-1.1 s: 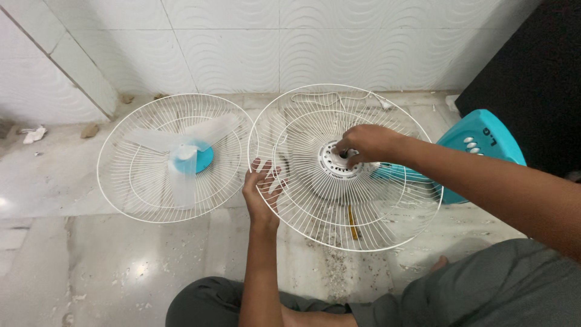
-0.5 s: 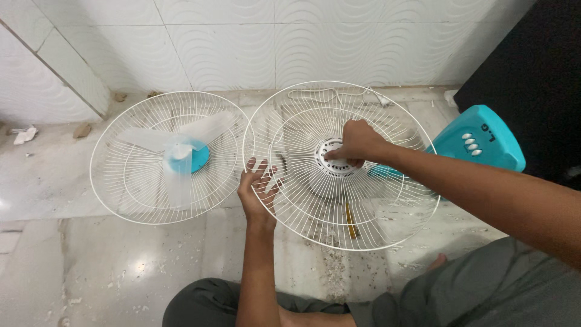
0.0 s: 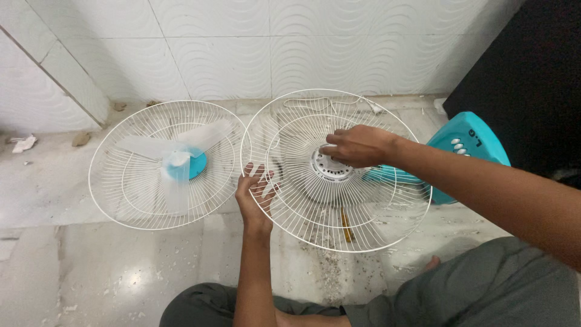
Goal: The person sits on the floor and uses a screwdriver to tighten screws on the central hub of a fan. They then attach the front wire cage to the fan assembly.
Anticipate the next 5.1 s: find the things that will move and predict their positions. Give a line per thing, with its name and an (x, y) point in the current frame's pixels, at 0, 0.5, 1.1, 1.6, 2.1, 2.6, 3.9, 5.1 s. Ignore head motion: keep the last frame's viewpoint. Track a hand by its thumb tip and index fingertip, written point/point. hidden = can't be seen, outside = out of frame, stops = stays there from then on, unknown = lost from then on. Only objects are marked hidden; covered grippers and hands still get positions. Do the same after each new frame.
right hand: (333, 161)/(322, 146) (342, 169)/(327, 157) (326, 162)/(344, 161) (335, 170)/(325, 143) (340, 169)/(327, 154) (329, 163)/(346, 154) (336, 170)/(330, 154) (341, 169)/(325, 157)

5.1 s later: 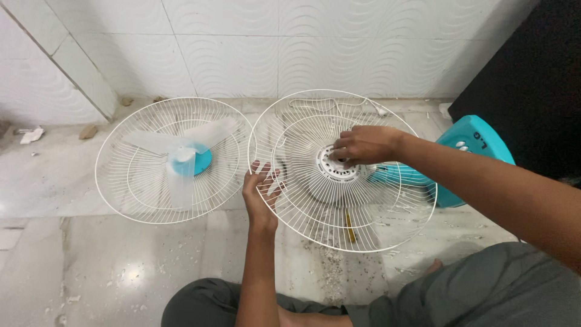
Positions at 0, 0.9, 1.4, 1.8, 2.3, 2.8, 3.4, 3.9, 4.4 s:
right hand: (345, 169)/(329, 156) (332, 158)/(345, 153) (342, 177)/(332, 149) (347, 170)/(330, 160) (343, 169)/(336, 155) (334, 164)/(338, 150) (358, 173)/(326, 161) (349, 169)/(328, 165) (348, 170)/(332, 162)

